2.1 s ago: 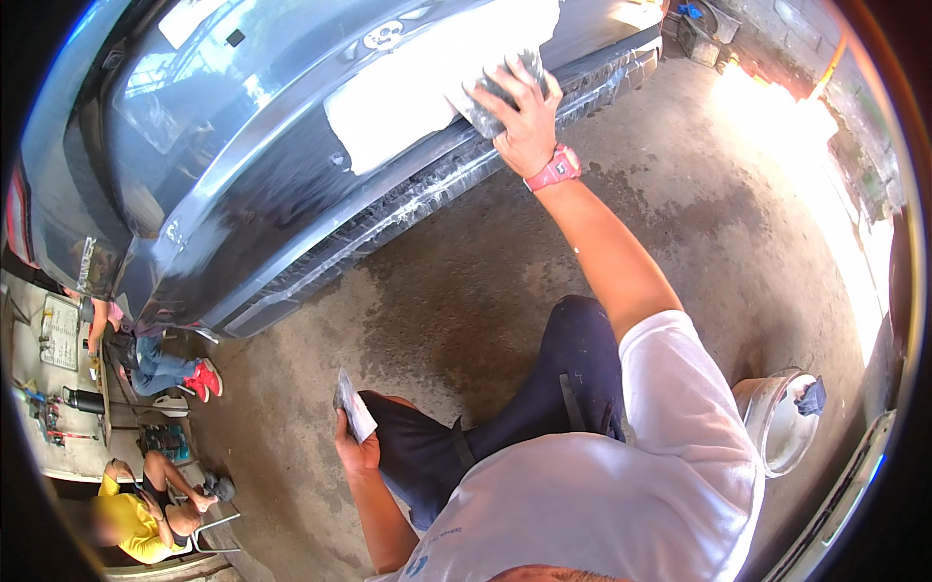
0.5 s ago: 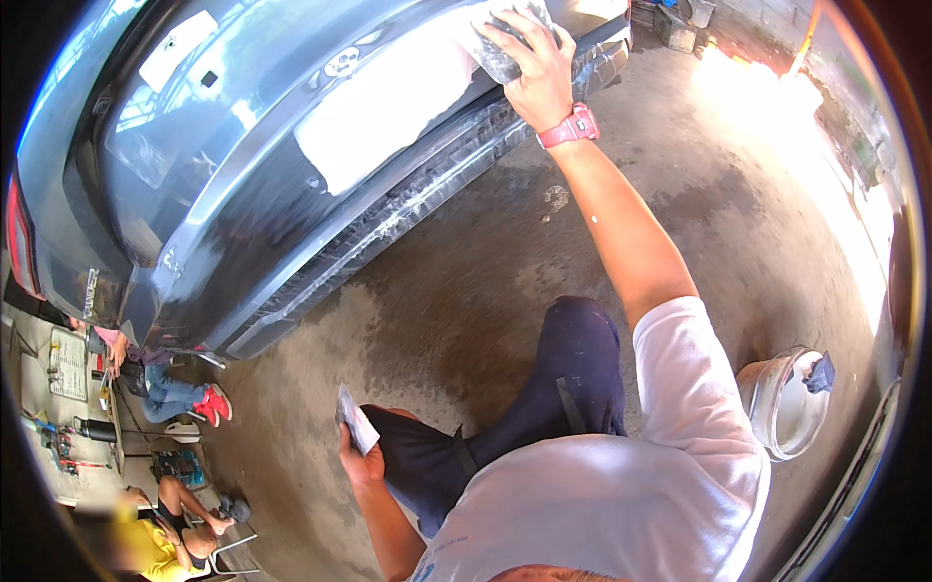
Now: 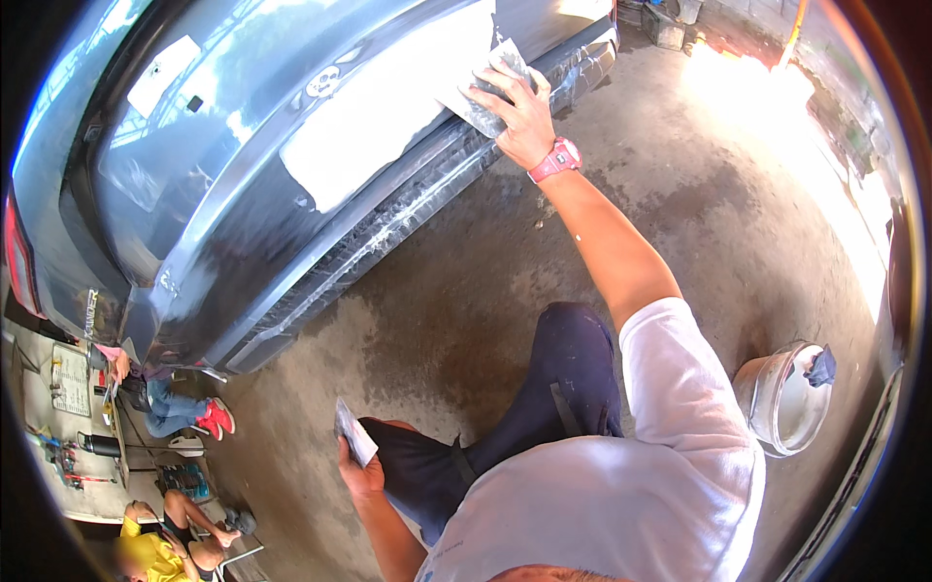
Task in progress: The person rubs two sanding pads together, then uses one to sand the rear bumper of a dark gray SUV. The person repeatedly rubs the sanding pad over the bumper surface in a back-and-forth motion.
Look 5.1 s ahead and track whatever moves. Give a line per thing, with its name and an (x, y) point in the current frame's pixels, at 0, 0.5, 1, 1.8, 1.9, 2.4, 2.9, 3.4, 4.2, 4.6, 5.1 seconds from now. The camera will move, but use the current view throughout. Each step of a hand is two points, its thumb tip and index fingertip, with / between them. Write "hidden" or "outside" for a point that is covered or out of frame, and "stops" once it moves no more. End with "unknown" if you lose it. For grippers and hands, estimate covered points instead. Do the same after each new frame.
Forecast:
metal putty spreader with gray grip edge: (489, 89) (500, 48) (516, 24) (488, 339) (498, 322) (470, 362) (483, 322) (560, 67) (544, 7) (555, 1) (472, 45)
shiny metal putty spreader: (354, 432) (354, 432) (357, 433) (416, 333) (428, 337) (417, 333) (433, 343) (370, 408) (363, 427) (363, 430) (366, 421)
left hand: (337, 438)/(345, 425) (336, 438)/(346, 425) (338, 439)/(346, 425) (391, 330)/(397, 315) (404, 334)/(414, 318) (395, 338)/(398, 324) (414, 348)/(408, 339) (347, 412)/(353, 402) (343, 433)/(352, 421) (342, 437)/(351, 423) (345, 425)/(355, 414)
right hand: (501, 109)/(465, 86) (507, 71)/(477, 41) (519, 52)/(499, 17) (507, 350)/(471, 338) (523, 333)/(494, 311) (493, 375)/(467, 346) (504, 347)/(458, 343) (559, 69)/(563, 37) (544, 30)/outside (543, 21)/outside (467, 74)/(476, 11)

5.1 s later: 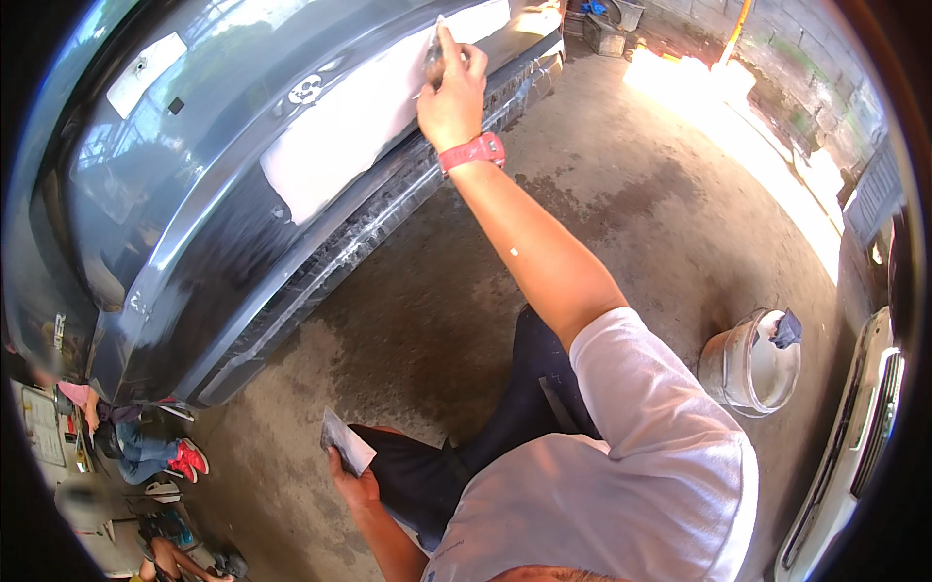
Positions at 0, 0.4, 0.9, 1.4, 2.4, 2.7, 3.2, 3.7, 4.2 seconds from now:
metal putty spreader with gray grip edge: (435, 60) (389, 102) (420, 381) (449, 321) (482, 51) (511, 32) (510, 25) (467, 42) (408, 87)
shiny metal putty spreader: (347, 442) (348, 430) (374, 362) (402, 359) (349, 443) (351, 443) (350, 446) (348, 450) (349, 442)
left hand: (326, 449)/(334, 437) (328, 437)/(335, 425) (354, 374)/(359, 361) (386, 361)/(380, 358) (330, 447)/(336, 436) (330, 447)/(336, 435) (329, 452)/(335, 440) (327, 454)/(334, 442) (329, 447)/(336, 435)
right hand: (430, 87)/(442, 28) (386, 139)/(385, 71) (438, 385)/(400, 380) (473, 338)/(428, 339) (478, 71)/(485, 28) (500, 51)/(507, 16) (502, 25)/outside (458, 67)/(474, 21) (396, 122)/(414, 59)

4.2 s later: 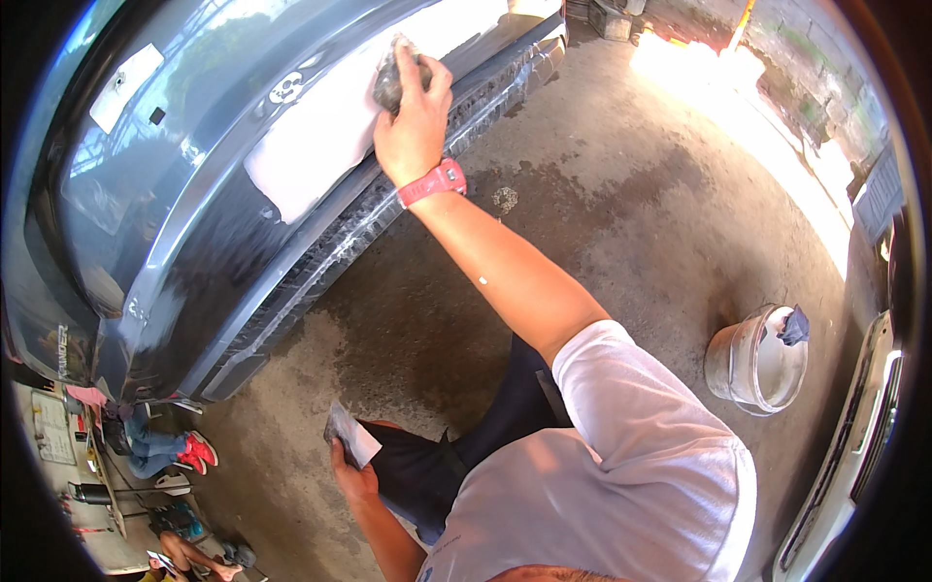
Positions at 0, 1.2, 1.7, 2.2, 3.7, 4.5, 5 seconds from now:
metal putty spreader with gray grip edge: (398, 77) (424, 66) (427, 194) (448, 354) (513, 5) (488, 8) (401, 63)
shiny metal putty spreader: (351, 435) (352, 445) (356, 406) (381, 364) (354, 440) (351, 449) (351, 434)
left hand: (331, 441)/(338, 428) (330, 450)/(336, 438) (332, 415)/(336, 401) (357, 365)/(361, 352) (334, 446)/(340, 433) (329, 455)/(336, 441) (330, 441)/(340, 427)
right hand: (387, 114)/(402, 47) (417, 94)/(440, 46) (430, 217)/(427, 174) (468, 363)/(430, 361) (504, 31)/outside (483, 36)/outside (404, 100)/(406, 30)

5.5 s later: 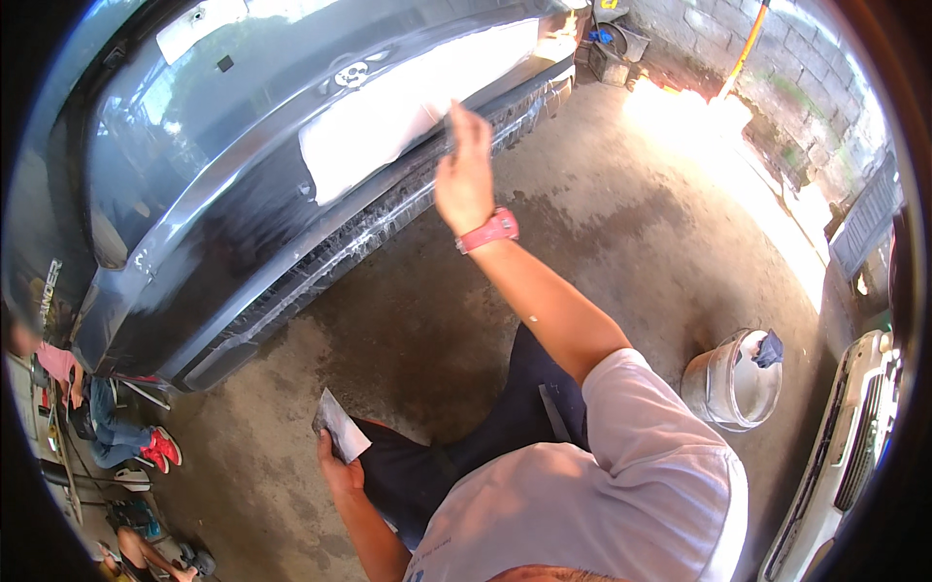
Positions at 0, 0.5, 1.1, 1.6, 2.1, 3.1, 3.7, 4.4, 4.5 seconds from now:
metal putty spreader with gray grip edge: (453, 134) (549, 30) (482, 55) (399, 127) (390, 337) (472, 89) (318, 218) (409, 394) (428, 370)
shiny metal putty spreader: (341, 426) (336, 446) (335, 442) (338, 431) (361, 391) (336, 438) (334, 443) (355, 382) (355, 382)
left hand: (318, 431)/(327, 420) (315, 452)/(322, 439) (313, 449)/(323, 437) (317, 436)/(326, 423) (334, 396)/(338, 386) (317, 443)/(323, 432) (314, 448)/(323, 436) (333, 389)/(336, 377) (333, 384)/(336, 371)
right hand: (452, 154)/(461, 92) (542, 56)/(549, 18) (476, 87)/(485, 28) (400, 162)/(400, 93) (414, 357)/(374, 331) (461, 111)/(473, 60) (317, 251)/(305, 192) (432, 403)/(386, 402) (454, 375)/(405, 376)

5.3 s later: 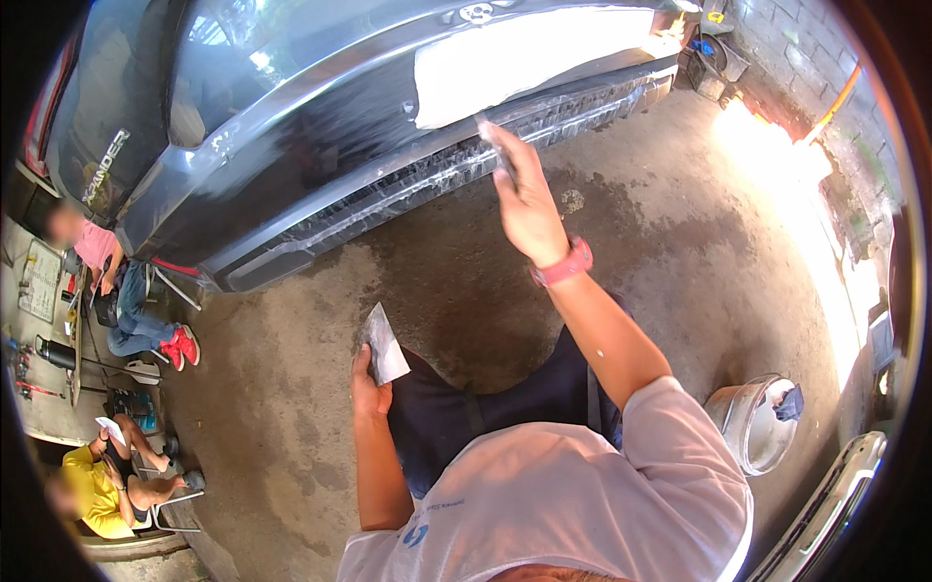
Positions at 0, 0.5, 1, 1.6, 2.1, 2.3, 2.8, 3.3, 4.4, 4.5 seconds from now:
metal putty spreader with gray grip edge: (495, 147) (451, 128) (469, 93) (450, 82) (455, 131) (468, 136) (446, 83) (451, 147) (490, 99) (488, 118)
right hand: (488, 173)/(488, 123) (472, 148)/(418, 115) (490, 119)/(430, 80) (483, 104)/(419, 68) (470, 155)/(426, 129) (479, 163)/(434, 133) (476, 105)/(413, 66) (470, 168)/(425, 146) (505, 119)/(465, 87) (497, 139)/(463, 109)

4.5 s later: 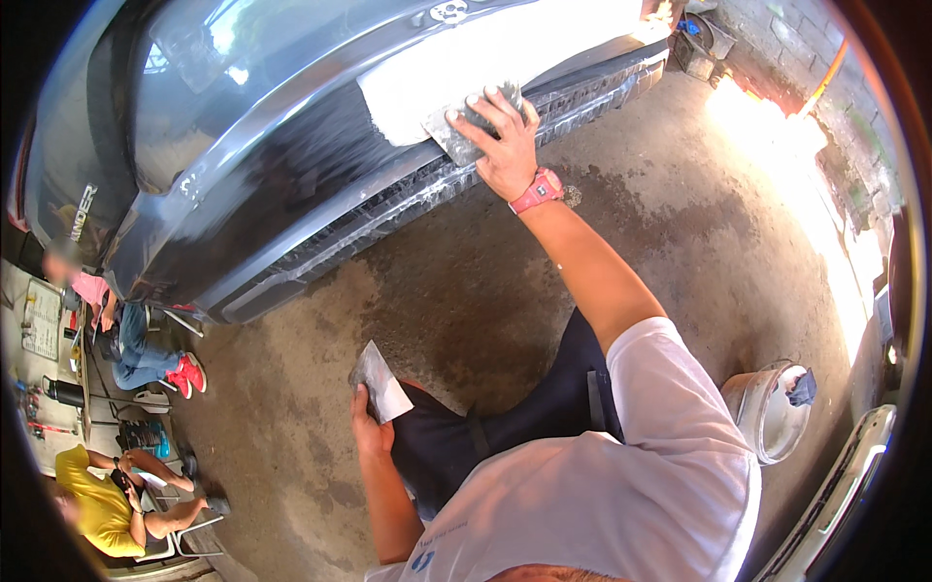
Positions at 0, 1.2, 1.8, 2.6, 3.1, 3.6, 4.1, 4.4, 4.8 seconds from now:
metal putty spreader with gray grip edge: (473, 124) (467, 81) (478, 140) (509, 58) (501, 119) (456, 360) (546, 256) (597, 118) (566, 29)
shiny metal putty spreader: (380, 383) (376, 390) (374, 397) (377, 391) (374, 401) (392, 336) (385, 361) (371, 381) (371, 384)
left hand: (357, 385)/(366, 373) (355, 391)/(363, 381) (353, 401)/(361, 389) (354, 394)/(362, 384) (351, 404)/(360, 392) (372, 342)/(377, 330) (363, 362)/(373, 354) (351, 383)/(360, 374) (350, 389)/(359, 379)
right hand: (486, 145)/(446, 117) (492, 101)/(439, 66) (493, 164)/(456, 141) (531, 83)/(494, 40) (516, 145)/(486, 115) (474, 366)/(432, 360) (564, 243)/(541, 233) (634, 113)/(594, 90) (541, 50)/(550, 9)

